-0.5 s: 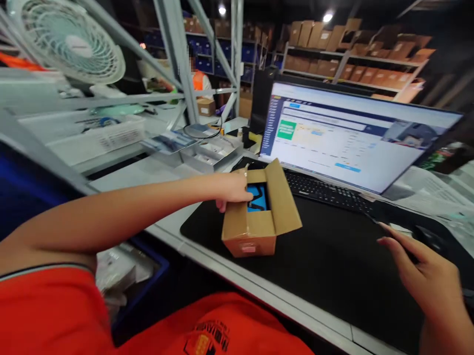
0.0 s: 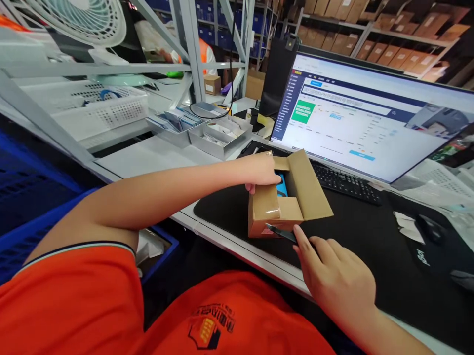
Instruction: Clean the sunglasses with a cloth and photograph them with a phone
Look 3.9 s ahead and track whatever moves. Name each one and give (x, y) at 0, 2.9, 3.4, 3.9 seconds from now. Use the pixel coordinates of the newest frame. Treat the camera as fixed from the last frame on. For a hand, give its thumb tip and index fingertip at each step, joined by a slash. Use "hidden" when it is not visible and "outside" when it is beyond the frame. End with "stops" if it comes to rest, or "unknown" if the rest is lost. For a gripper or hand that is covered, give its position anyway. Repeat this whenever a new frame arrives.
brown cardboard shipping box: (281, 197) (273, 180) (273, 207) (278, 211)
black utility knife: (283, 234) hidden (385, 212) (385, 212)
blue sunglasses product box: (281, 185) (281, 185) (274, 194) (288, 202)
left hand: (278, 183)/(264, 182) (276, 155)/(280, 148) (263, 143)/(271, 155) (275, 137)/(279, 158)

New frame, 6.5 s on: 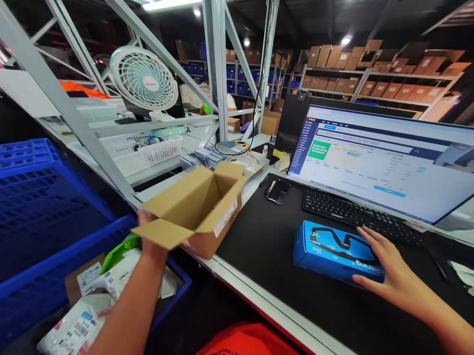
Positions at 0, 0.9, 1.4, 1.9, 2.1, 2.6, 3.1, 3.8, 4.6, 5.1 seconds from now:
brown cardboard shipping box: (201, 209) (210, 194) stops
blue sunglasses product box: (337, 254) (324, 242) (324, 236) (317, 249) (315, 254) (300, 208) (307, 223) (318, 248) (287, 257) (299, 252)
black zippered glasses case: hidden hidden hidden hidden hidden (301, 199) (317, 215) (344, 243) (397, 270) (426, 285)
right hand: (357, 273)/(361, 231) (349, 271)/(343, 223) (365, 272)/(368, 225) (356, 250)/(343, 248) (364, 253)/(357, 255) (423, 234)/(408, 231) (442, 245)/(426, 231) (340, 274)/(352, 228) unknown

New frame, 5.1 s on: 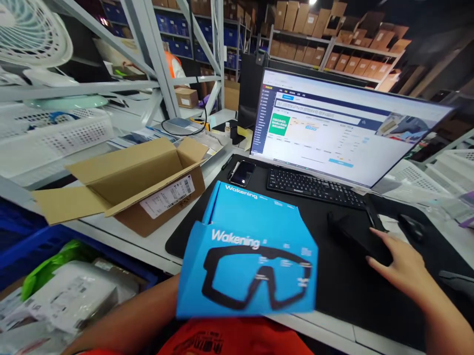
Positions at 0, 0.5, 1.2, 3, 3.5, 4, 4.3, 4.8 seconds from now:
blue sunglasses product box: (259, 233) (270, 226) (268, 238) (223, 212) (223, 206) stops
black zippered glasses case: (359, 240) hidden hidden (364, 253) (310, 212) (304, 214) (296, 214) (293, 208)
right hand: (365, 252)/(368, 229) (294, 269)/(313, 215) (295, 207)/(286, 210) (371, 259)/(371, 245) (323, 235)/(326, 213) (307, 242)/(306, 221) (290, 250)/(291, 261) (309, 248)/(316, 267)

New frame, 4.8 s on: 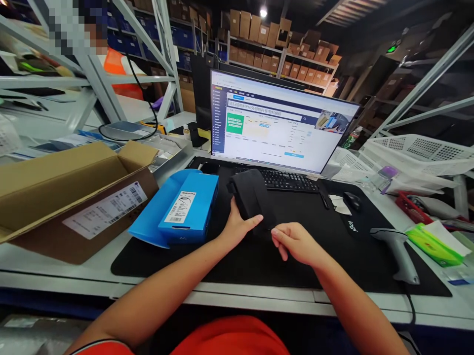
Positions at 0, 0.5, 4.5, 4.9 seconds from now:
black zippered glasses case: (252, 199) (277, 221) (265, 216) (267, 218)
left hand: (261, 213)/(243, 194) (268, 247)/(266, 203) (259, 230)/(258, 227) (263, 232)/(264, 216)
right hand: (266, 232)/(275, 248) (268, 176)/(275, 189) (311, 203)/(311, 210) (310, 208)/(308, 206)

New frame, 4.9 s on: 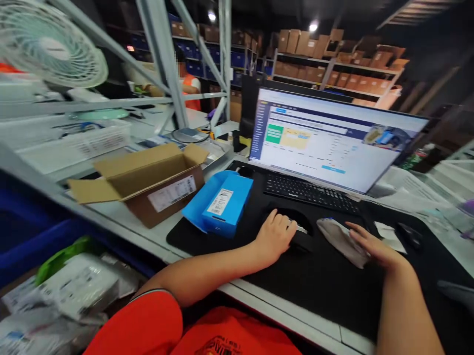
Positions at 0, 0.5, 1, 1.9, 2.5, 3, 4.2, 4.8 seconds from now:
gray pouch with blue drawstring: (343, 241) (350, 216) (292, 225) (291, 228) (292, 237) (298, 222) (313, 227) (300, 208)
black sunglasses: hidden hidden hidden hidden hidden (298, 219) (346, 223) (345, 216)
left hand: (288, 242)/(292, 226) (299, 254)/(289, 210) (279, 230)/(282, 214) (285, 242)/(287, 232) (288, 242)/(284, 237) (290, 242)/(287, 224) (293, 240)/(295, 211) (277, 203)/(273, 197)
right hand: (346, 230)/(344, 226) (346, 217)/(349, 203) unknown

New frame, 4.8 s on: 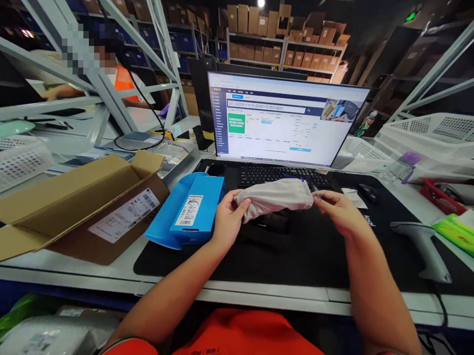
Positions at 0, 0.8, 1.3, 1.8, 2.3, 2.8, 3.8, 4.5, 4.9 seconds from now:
gray pouch with blue drawstring: (274, 197) (256, 195) (239, 213) (252, 229) (248, 231) (266, 194) (235, 193) (207, 216) (207, 216)
black sunglasses: (316, 194) (314, 211) (313, 213) (313, 216) (312, 221) (312, 221) (312, 221) (312, 221) (312, 215)
thin white cloth: hidden hidden hidden hidden hidden (305, 188) (286, 188) (229, 211) (234, 207)
left hand: (250, 198)/(246, 192) (225, 189)/(232, 188) (254, 205)/(255, 197) (258, 214)/(253, 205) (263, 218)/(260, 209) (224, 194)/(224, 194) (234, 203)/(242, 195) (239, 261)/(237, 264) (252, 262)/(247, 270)
right hand: (313, 199)/(310, 197) (324, 204)/(331, 205) (284, 217)/(278, 212) (283, 220)/(278, 217) (268, 229)/(267, 227) (320, 188)/(317, 193) (306, 193)/(305, 191) (232, 229)/(230, 229) (292, 203)/(288, 190)

